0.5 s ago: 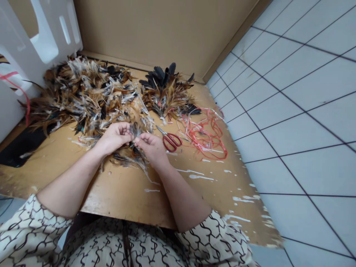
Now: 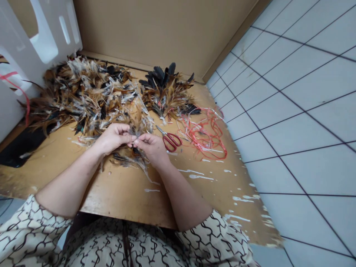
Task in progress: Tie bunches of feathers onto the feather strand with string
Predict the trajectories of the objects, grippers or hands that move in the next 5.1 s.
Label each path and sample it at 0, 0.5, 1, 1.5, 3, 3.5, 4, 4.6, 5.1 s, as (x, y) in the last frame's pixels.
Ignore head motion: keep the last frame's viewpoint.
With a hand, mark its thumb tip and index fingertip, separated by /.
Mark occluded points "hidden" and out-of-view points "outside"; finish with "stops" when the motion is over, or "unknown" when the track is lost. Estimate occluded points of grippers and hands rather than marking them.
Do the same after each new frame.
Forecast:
small bunch of brown feathers: (137, 128) (140, 130) (150, 131) (153, 131) (124, 109) (130, 113) (140, 124) stops
left hand: (142, 140)/(134, 140) (144, 146)/(133, 147) (140, 138)/(139, 138) (138, 137)/(141, 137) (125, 119)/(124, 123) (132, 124)/(131, 128) (142, 132)/(136, 137) stops
right hand: (132, 141)/(135, 143) (133, 139)/(137, 136) (141, 131)/(145, 135) (144, 129)/(147, 134) (143, 135)/(151, 139) (145, 130)/(152, 136) (140, 132)/(143, 135) (137, 132)/(142, 136) (127, 142)/(133, 148)

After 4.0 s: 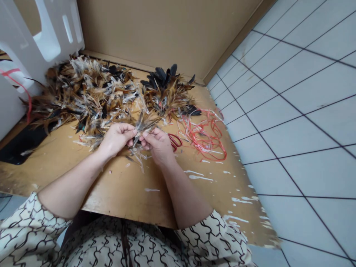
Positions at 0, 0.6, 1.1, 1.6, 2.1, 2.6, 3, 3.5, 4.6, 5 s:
small bunch of brown feathers: (142, 124) (143, 124) (143, 124) (142, 123) (145, 127) (149, 129) (152, 130) (140, 114) (150, 126) (141, 120)
left hand: (143, 132)/(138, 136) (143, 132)/(136, 139) (141, 132)/(137, 138) (141, 129)/(134, 136) (145, 134)/(138, 138) (145, 141)/(138, 142) (148, 139)/(141, 144) (135, 128)/(134, 130) (143, 137)/(137, 141) (139, 130)/(133, 134)
right hand: (142, 132)/(145, 135) (139, 132)/(143, 135) (128, 142)/(135, 147) (137, 134)/(142, 138) (139, 135)/(143, 136) (139, 136)/(140, 134) (140, 132)/(143, 138) (127, 154)/(131, 155) (145, 129)/(150, 131) (137, 150)/(133, 152)

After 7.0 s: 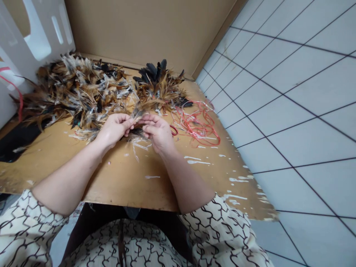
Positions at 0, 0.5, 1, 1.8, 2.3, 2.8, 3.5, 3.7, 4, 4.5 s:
small bunch of brown feathers: (143, 111) (136, 105) (138, 107) (142, 114) (132, 103) (134, 104) (140, 107) (147, 115) (153, 113) (152, 116)
left hand: (138, 120)/(133, 127) (134, 116)/(130, 122) (134, 117)/(132, 121) (131, 122)/(129, 128) (129, 115)/(124, 120) (130, 117)/(126, 122) (137, 119)/(131, 125) (144, 126)/(137, 131) (143, 128)/(139, 131) (141, 131)/(139, 130)
right hand: (142, 127)/(143, 119) (129, 142)/(125, 141) (140, 130)/(136, 131) (140, 127)/(138, 128) (142, 124)/(143, 121) (150, 111)/(152, 120) (131, 125)/(140, 122) (128, 123)/(136, 126) (134, 120)/(142, 122) (132, 122)/(141, 124)

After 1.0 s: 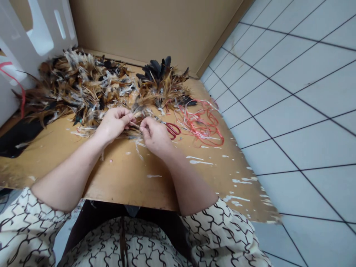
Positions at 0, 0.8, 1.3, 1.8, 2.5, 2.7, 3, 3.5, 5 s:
small bunch of brown feathers: (141, 105) (145, 112) (135, 101) (137, 102) (144, 105) (151, 113) (156, 111) (155, 114) (149, 108)
left hand: (137, 116)/(134, 120) (133, 121)/(131, 126) (132, 113)/(127, 118) (133, 115)/(129, 120) (140, 117)/(134, 123) (147, 125)/(140, 129) (146, 126)/(142, 130) (143, 129)/(142, 129) (143, 122)/(141, 125)
right hand: (142, 128)/(138, 129) (143, 125)/(141, 127) (144, 123)/(145, 120) (153, 109)/(155, 118) (134, 123)/(143, 120) (131, 121)/(139, 124) (137, 118)/(145, 120) (135, 120)/(144, 122) (139, 117)/(147, 121)

